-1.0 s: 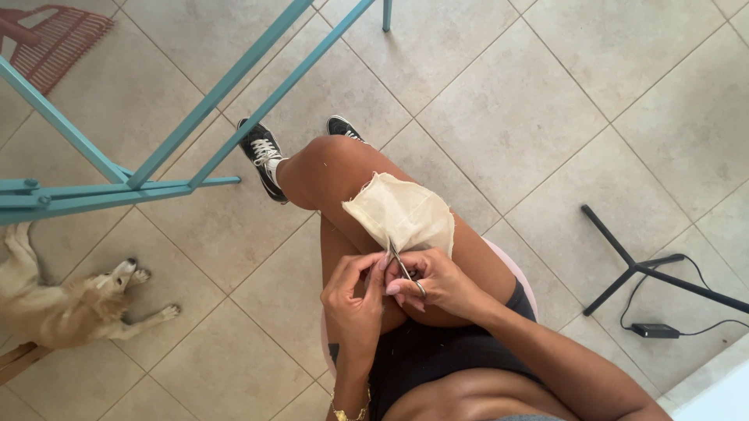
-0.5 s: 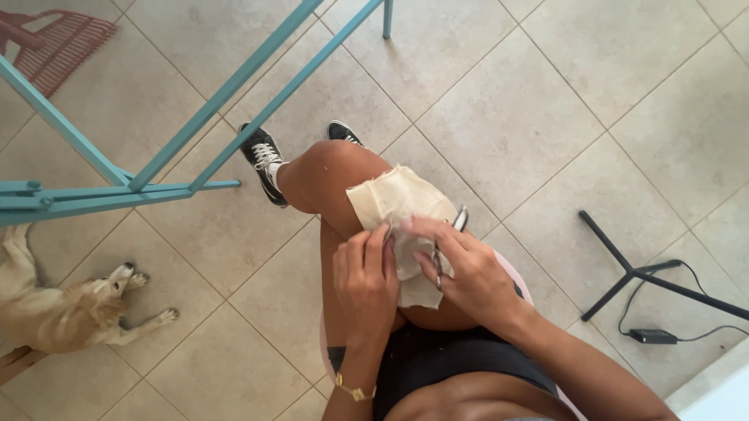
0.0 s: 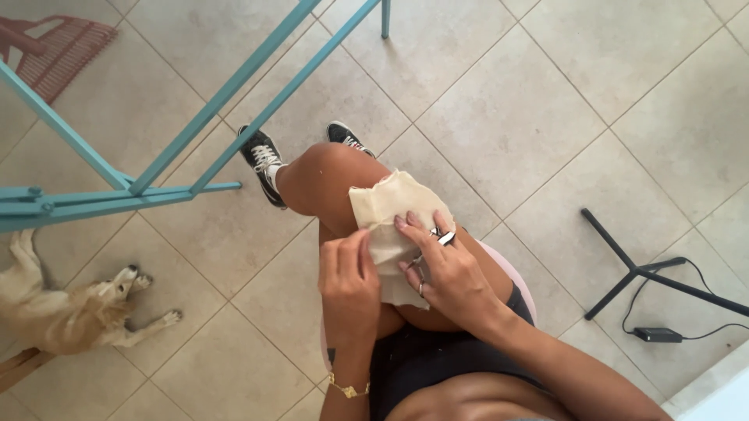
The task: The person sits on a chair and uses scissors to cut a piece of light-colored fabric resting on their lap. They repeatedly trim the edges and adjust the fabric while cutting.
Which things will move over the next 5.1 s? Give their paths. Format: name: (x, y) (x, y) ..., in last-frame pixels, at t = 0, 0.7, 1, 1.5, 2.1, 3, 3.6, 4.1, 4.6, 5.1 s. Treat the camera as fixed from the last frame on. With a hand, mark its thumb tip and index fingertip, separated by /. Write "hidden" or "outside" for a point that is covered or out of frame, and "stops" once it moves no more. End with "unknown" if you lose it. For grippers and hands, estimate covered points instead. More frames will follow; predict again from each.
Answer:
cream fabric piece: (398, 234) (404, 233) (400, 236) (397, 236) (399, 234) (370, 250) (383, 259) (403, 262) (391, 248) (394, 258)
small metal scissors: (429, 257) (398, 274) (397, 277) (398, 280) (400, 274) (412, 249) (429, 222) (442, 216) (408, 245) (423, 232)
left hand: (368, 239)/(367, 231) (370, 245)/(376, 237) (362, 247)/(369, 239) (363, 253)/(371, 241) (373, 259)/(377, 246) (322, 240)/(326, 247) (347, 230)/(365, 214) (352, 229)/(324, 207) (358, 226)/(366, 206) (358, 220)/(358, 220)
right hand: (402, 257)/(403, 224) (379, 279)/(386, 287) (379, 289)/(381, 291) (379, 292)/(383, 295) (381, 287)/(391, 287) (390, 248)/(385, 218) (392, 231)/(400, 217) (407, 207)/(415, 192) (393, 233)/(379, 201) (392, 245)/(402, 213)

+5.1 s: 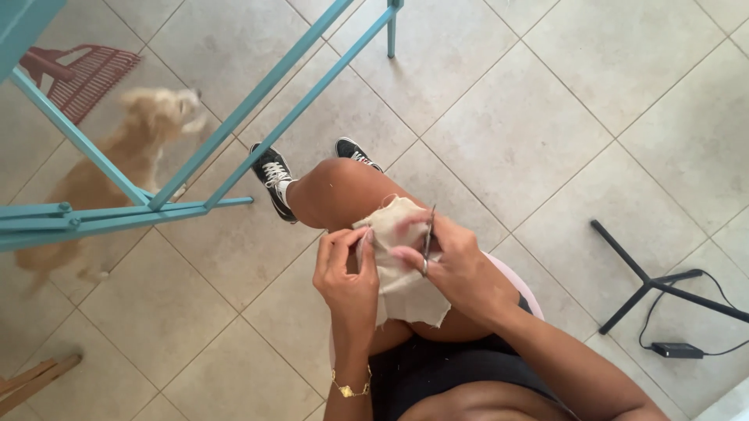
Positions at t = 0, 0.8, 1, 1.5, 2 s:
cream fabric piece: (400, 267) (418, 253) (418, 253) (419, 255) (412, 259)
small metal scissors: (428, 241) (400, 272) (402, 270) (402, 269) (405, 254)
left hand: (365, 230)/(366, 230) (374, 246)/(376, 248) (376, 253)/(378, 247) (379, 256)/(381, 250) (355, 254)/(360, 252)
right hand: (399, 254)/(408, 223) (383, 282)/(392, 297) (383, 284)/(401, 297) (389, 289)/(391, 295) (391, 273)/(388, 282)

